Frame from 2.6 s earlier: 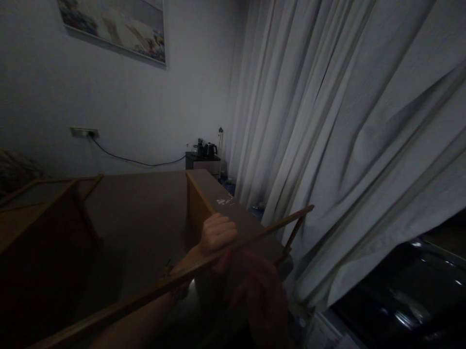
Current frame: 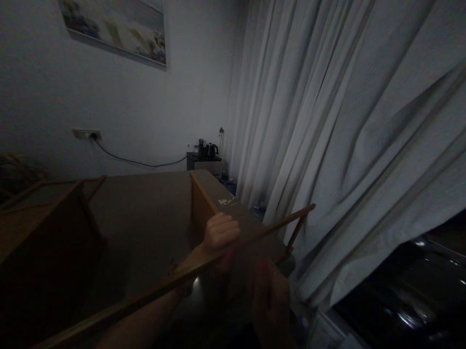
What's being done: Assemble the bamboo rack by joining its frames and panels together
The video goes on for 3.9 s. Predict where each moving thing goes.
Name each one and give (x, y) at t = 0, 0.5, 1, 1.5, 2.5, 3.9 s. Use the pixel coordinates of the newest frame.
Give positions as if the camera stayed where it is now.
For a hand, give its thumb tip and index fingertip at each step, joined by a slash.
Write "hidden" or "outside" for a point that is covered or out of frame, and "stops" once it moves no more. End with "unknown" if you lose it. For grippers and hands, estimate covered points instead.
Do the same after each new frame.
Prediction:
small metal hex key: (252, 256) (252, 256) (250, 260) (249, 261) (241, 262) hidden
left hand: (235, 249)/(237, 246) (235, 250)/(240, 248) (234, 245)/(238, 245) (235, 248)/(237, 247) (235, 250)/(239, 247) (239, 239)/(230, 244)
right hand: (263, 267)/(250, 283) (260, 264)/(252, 288) (260, 271)/(252, 277) (263, 268)/(253, 274) (253, 283)/(238, 272) (229, 263)/(221, 280)

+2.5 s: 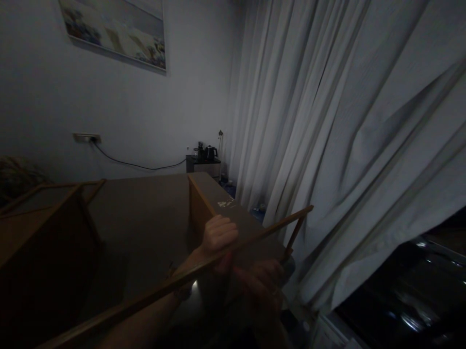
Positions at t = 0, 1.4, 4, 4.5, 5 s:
small metal hex key: (240, 265) hidden hidden (255, 281) (244, 258)
left hand: (233, 253)/(237, 249) (237, 242)/(229, 247) (238, 245)/(231, 245) (246, 241)/(247, 229) (238, 241)/(238, 241)
right hand: (252, 285)/(237, 274) (227, 265)/(220, 283) unknown

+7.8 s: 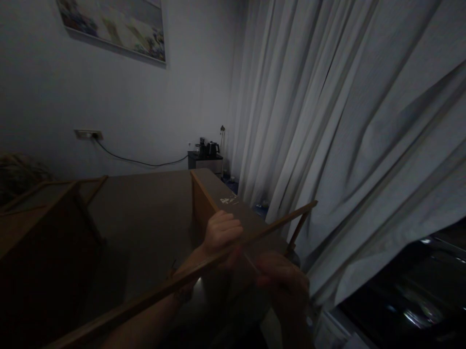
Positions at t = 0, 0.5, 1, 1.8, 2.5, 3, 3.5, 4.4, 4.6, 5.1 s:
right hand: (259, 280)/(258, 275) (257, 264)/(253, 290) (261, 290)/(242, 279) (244, 293)/(244, 279) (253, 285)/(250, 269) (256, 280)/(247, 263) (262, 271)/(255, 287) (261, 276)/(250, 269) (269, 273)/(247, 279) (263, 276)/(245, 280)

